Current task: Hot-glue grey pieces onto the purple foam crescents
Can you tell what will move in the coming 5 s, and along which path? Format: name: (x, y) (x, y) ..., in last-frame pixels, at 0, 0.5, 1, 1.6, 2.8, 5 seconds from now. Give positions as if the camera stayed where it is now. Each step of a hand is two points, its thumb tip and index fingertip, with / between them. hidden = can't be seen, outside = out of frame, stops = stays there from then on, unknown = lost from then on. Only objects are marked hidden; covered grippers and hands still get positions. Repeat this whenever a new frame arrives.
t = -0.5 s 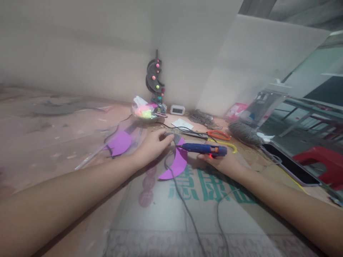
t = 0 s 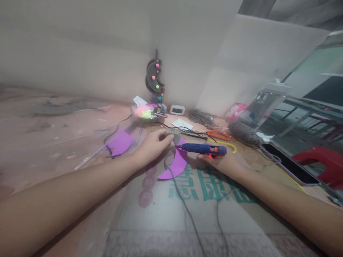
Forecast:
blue hot glue gun: (206, 149) (207, 148) (211, 139) (220, 114) (198, 116) (198, 116)
purple foam crescent with grey tip: (178, 163) (179, 163) (179, 158) (183, 160) (180, 154) (180, 153)
left hand: (173, 136)/(169, 143) (173, 136)/(168, 143) (171, 133)/(167, 141) (175, 135)/(170, 143) (171, 130)/(166, 139) (170, 129)/(168, 137)
right hand: (198, 155)/(203, 155) (199, 152)/(205, 154) (204, 143)/(204, 152) (212, 117)/(209, 123) (208, 118)/(212, 118) unknown

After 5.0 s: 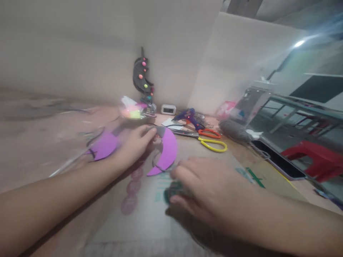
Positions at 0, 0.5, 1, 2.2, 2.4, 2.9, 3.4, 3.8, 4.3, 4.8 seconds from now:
purple foam crescent with grey tip: (168, 153) (167, 152) (167, 161) (163, 163) (163, 163) (163, 162) (165, 164) (166, 168) stops
grey yarn strand: hidden (169, 175) (189, 187) (186, 188) (186, 187) (185, 185) (190, 177) stops
left hand: (157, 129)/(156, 137) (155, 129)/(154, 137) (160, 134)/(155, 143) (161, 135)/(157, 144) (160, 135)/(156, 144) (159, 134)/(155, 143) (161, 137)/(157, 146) (163, 140)/(160, 148) stops

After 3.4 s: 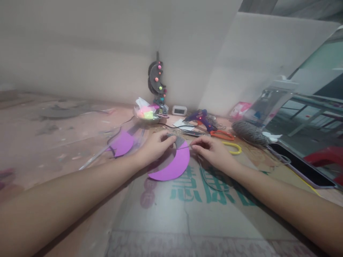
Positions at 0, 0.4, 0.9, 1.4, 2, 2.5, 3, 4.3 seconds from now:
purple foam crescent with grey tip: (180, 163) (180, 168) (181, 171) (182, 169) (183, 162) (186, 168) (187, 173) (188, 175)
left hand: (176, 137)/(171, 146) (178, 140)/(174, 148) (180, 143)/(175, 151) (180, 142)/(175, 149) (177, 135)/(171, 144) (179, 137)/(173, 145) (182, 141)/(177, 148) (183, 144)/(179, 150)
right hand: (192, 146)/(192, 147) (194, 145)/(192, 146) (193, 145)/(192, 146) (197, 142)/(191, 134) (192, 146)/(194, 155) (190, 147)/(195, 157) (191, 147)/(193, 155) (190, 147)/(196, 158)

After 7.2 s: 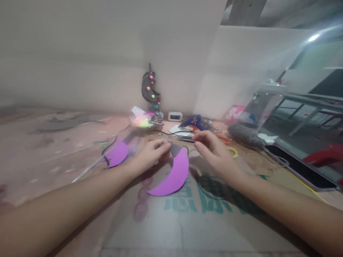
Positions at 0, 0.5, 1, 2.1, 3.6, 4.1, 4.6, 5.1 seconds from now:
purple foam crescent with grey tip: (179, 174) (179, 179) (179, 182) (180, 178) (178, 178) (179, 179) (179, 179) (179, 181)
left hand: (172, 145)/(168, 155) (174, 147)/(170, 155) (175, 150)/(171, 159) (174, 148)/(171, 154) (173, 147)/(170, 155) (174, 148)/(172, 156) stops
right hand: (197, 144)/(194, 142) (189, 151)/(185, 147) (186, 151)/(186, 157) (183, 156)/(183, 160) (186, 155)/(183, 146) (187, 151)/(184, 150) (188, 149)/(192, 155) (187, 147)/(192, 160)

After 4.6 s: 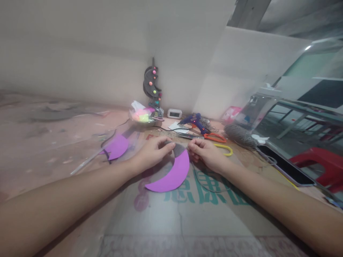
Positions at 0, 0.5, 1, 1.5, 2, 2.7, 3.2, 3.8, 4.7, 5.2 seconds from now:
purple foam crescent with grey tip: (179, 173) (179, 174) (179, 175) (179, 175) (176, 170) (174, 169) (175, 172) (175, 173) (173, 166) (174, 168)
left hand: (176, 144)/(172, 152) (177, 145)/(173, 153) (177, 145)/(173, 152) (177, 146)/(173, 153) (181, 152)/(175, 158) (179, 150)/(172, 156) (181, 152)/(172, 160) (180, 153)/(173, 160) (178, 145)/(169, 153) (178, 149)/(171, 155)
right hand: (188, 144)/(192, 151) (188, 142)/(191, 155) (189, 145)/(185, 149) (186, 149)/(188, 154) (188, 144)/(190, 149) (186, 148)/(186, 147) (187, 146)/(188, 150) (186, 148)/(185, 152) (203, 132)/(204, 137) (186, 148)/(184, 138)

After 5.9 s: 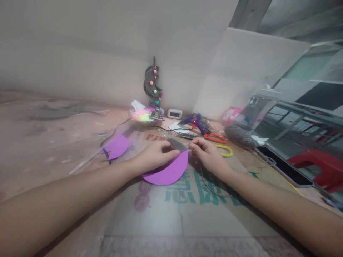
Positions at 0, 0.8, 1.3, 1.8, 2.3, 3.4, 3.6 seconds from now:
left hand: (180, 151)/(173, 157) (180, 148)/(171, 156) (176, 143)/(173, 150) (176, 143)/(173, 150) (178, 146)/(173, 153) (175, 140)/(172, 148) (173, 139)/(170, 146)
right hand: (190, 144)/(191, 150) (185, 150)/(186, 152) (186, 148)/(185, 151) (186, 149)/(187, 148) (186, 148)/(189, 151) (190, 145)/(191, 139) (187, 150)/(190, 157)

